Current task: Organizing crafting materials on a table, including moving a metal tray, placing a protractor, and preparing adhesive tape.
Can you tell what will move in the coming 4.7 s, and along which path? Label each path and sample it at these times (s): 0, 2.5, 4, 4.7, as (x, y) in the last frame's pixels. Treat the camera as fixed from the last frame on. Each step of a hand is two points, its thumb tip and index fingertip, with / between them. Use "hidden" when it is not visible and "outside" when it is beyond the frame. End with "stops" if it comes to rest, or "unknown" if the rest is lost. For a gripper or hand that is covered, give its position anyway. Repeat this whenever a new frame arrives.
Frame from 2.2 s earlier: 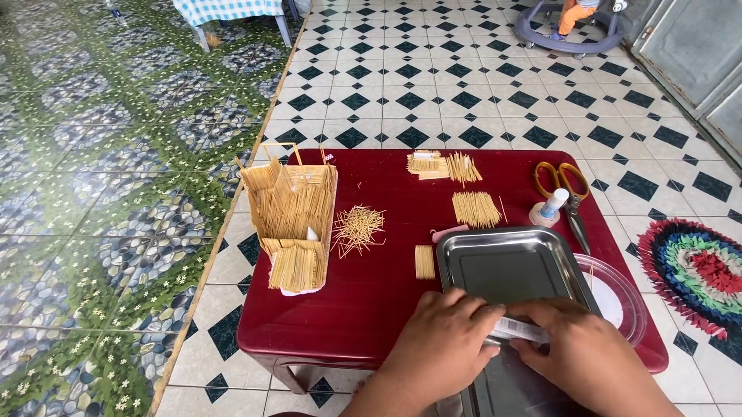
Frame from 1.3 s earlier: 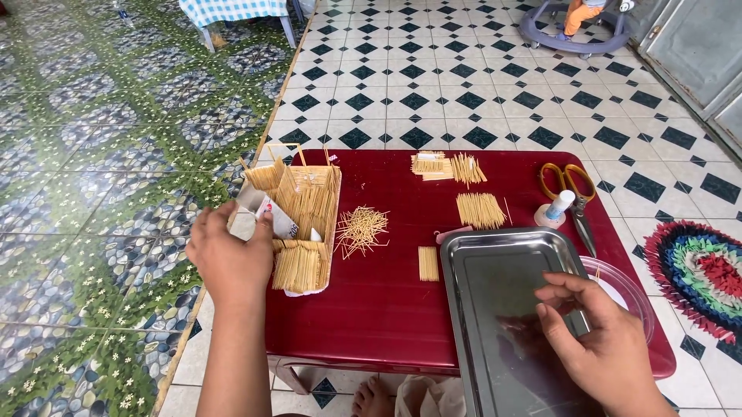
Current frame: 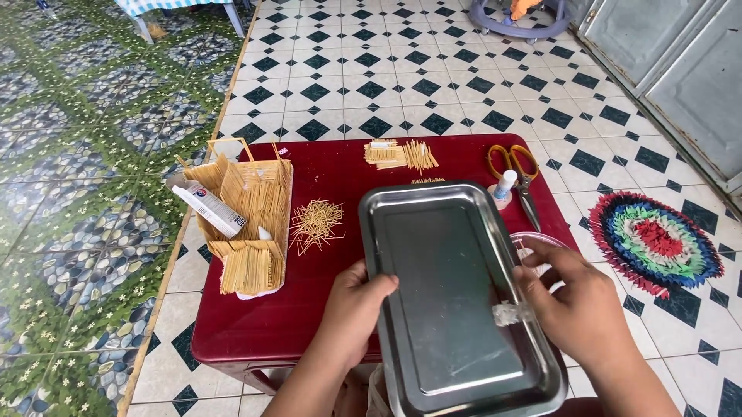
metal tray: (458, 299) (427, 321) (510, 224) (448, 333)
left hand: (393, 279)/(395, 278) (413, 400)/(379, 365) (423, 321)/(373, 264) (315, 361)/(298, 301)
right hand: (518, 279)/(520, 248) (501, 292)/(518, 306) (566, 252)/(561, 260) (504, 285)/(506, 306)

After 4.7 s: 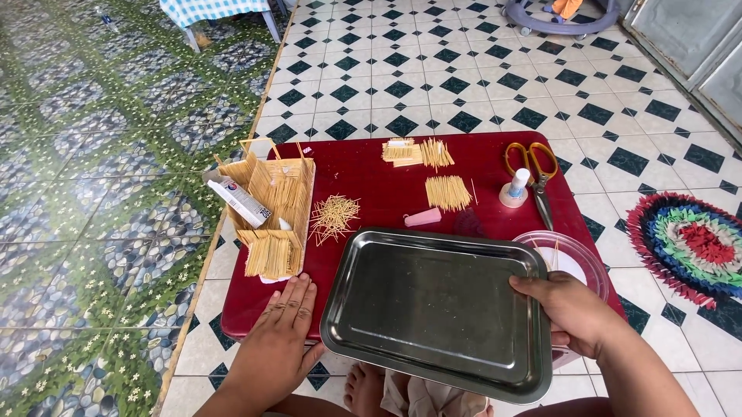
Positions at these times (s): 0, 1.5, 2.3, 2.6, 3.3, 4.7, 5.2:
metal tray: (436, 310) (436, 312) (520, 364) (449, 327) (479, 373) hidden hidden
left hand: (330, 341)/(315, 285) (325, 376)/(320, 379) outside/(390, 396) (351, 410)/(348, 376) outside/(386, 402) unknown
right hand: (513, 279)/(515, 299) outside outside (540, 390)/outside (596, 315)/(576, 310) outside (595, 348)/(536, 345)

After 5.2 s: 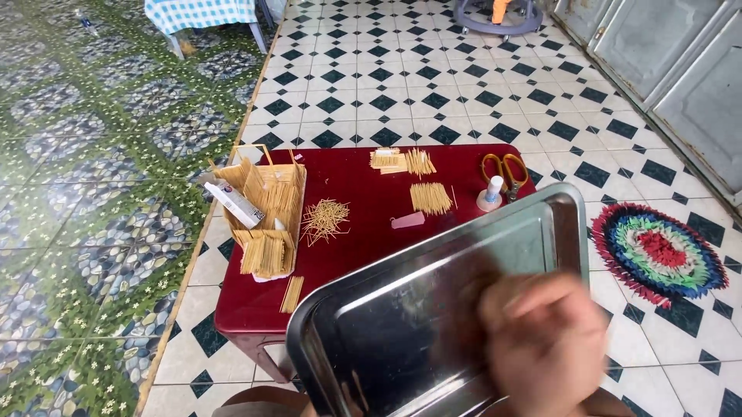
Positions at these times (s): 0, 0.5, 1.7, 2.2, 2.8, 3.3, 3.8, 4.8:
metal tray: hidden (360, 305) (408, 295) (396, 308) (407, 297) (408, 295) (410, 281) (411, 278)
clear plastic protractor: (457, 229) (457, 229) (457, 229) (454, 222) (482, 195) (523, 206) (528, 204) (552, 239)
right hand: (564, 313)/(518, 317) (574, 295)/(539, 294) (524, 275)/(526, 276) (435, 238)/(470, 219) (471, 205)/(495, 215) (511, 212)/(523, 222) (511, 210)/(528, 221) (539, 242)/(552, 257)

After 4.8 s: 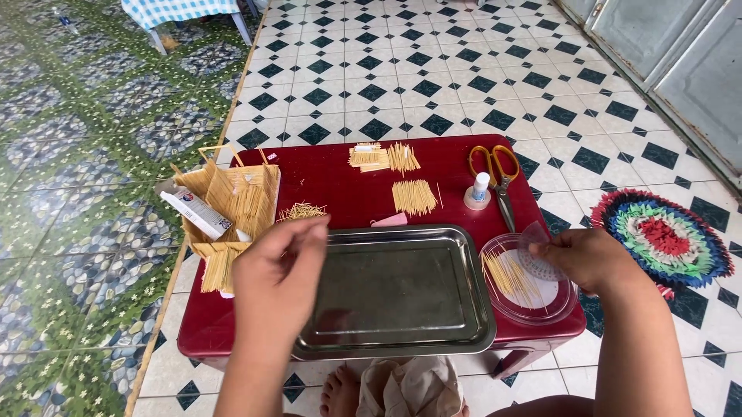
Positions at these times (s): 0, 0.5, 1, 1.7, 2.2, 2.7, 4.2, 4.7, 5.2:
clear plastic protractor: (537, 253) (530, 268) (508, 268) stops
left hand: (321, 234)/(327, 219) (259, 238)/(276, 240) (289, 244)/(313, 252) (362, 267)/(370, 243) (365, 271)/(378, 271) (370, 282)/(380, 283) (360, 291)/(390, 287) (378, 281)/(390, 290) (369, 280)/(383, 278)
right hand: (528, 247)/(543, 262) (532, 254)/(575, 262) (531, 217)/(520, 214) (364, 278)/(350, 245) (372, 278)/(357, 255) (368, 292)/(357, 271) (360, 306)/(348, 287) (364, 306)/(359, 269) (363, 286)/(352, 264)

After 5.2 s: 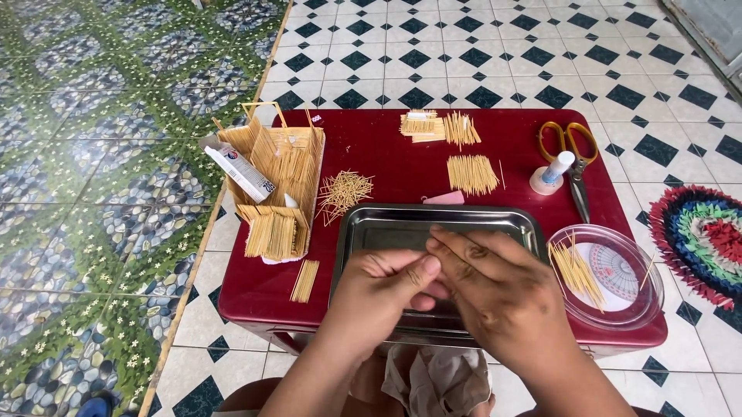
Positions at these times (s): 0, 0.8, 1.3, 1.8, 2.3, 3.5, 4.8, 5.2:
left hand: (438, 264)/(451, 263) (414, 177)/(406, 179) (388, 398)/(404, 398) (479, 409)/(462, 380) (307, 291)/(286, 285) (311, 286)/(302, 297) (431, 229)/(433, 229) (395, 234)/(402, 237)
right hand: (436, 272)/(428, 246) (583, 200)/(574, 185) (632, 189)/(620, 173) (612, 193)/(601, 178) (605, 193)/(593, 180) (601, 195)/(588, 181) (691, 172)/(675, 160) (581, 205)/(566, 198)

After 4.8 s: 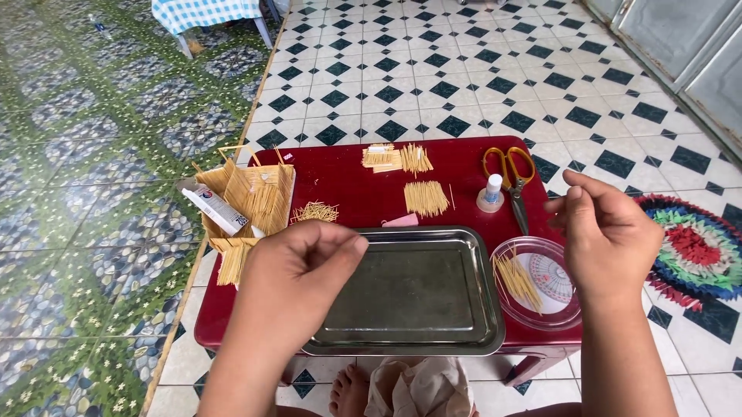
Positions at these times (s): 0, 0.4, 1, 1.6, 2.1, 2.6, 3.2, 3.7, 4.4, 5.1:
clear plastic protractor: (551, 278) (551, 278) (551, 278) (551, 278) (540, 280) (543, 270) (377, 253) (373, 252) (375, 257) (382, 257)
left hand: (361, 246)/(364, 246) (347, 255)/(355, 257) (370, 268)/(374, 273) (369, 269)/(375, 273) (369, 269)/(376, 271) (368, 268)/(374, 271) (383, 299)/(381, 278) (399, 320)/(393, 274) (403, 332)/(398, 283) (407, 331)/(401, 281)
right hand: (576, 186)/(566, 176) (501, 219)/(491, 214) (438, 257)/(442, 267) (446, 246)/(448, 273) (523, 260)/(566, 277) (542, 262)/(555, 266) (396, 276)/(392, 253) (402, 275)/(393, 254) (401, 286)/(393, 258) (406, 280)/(397, 255)

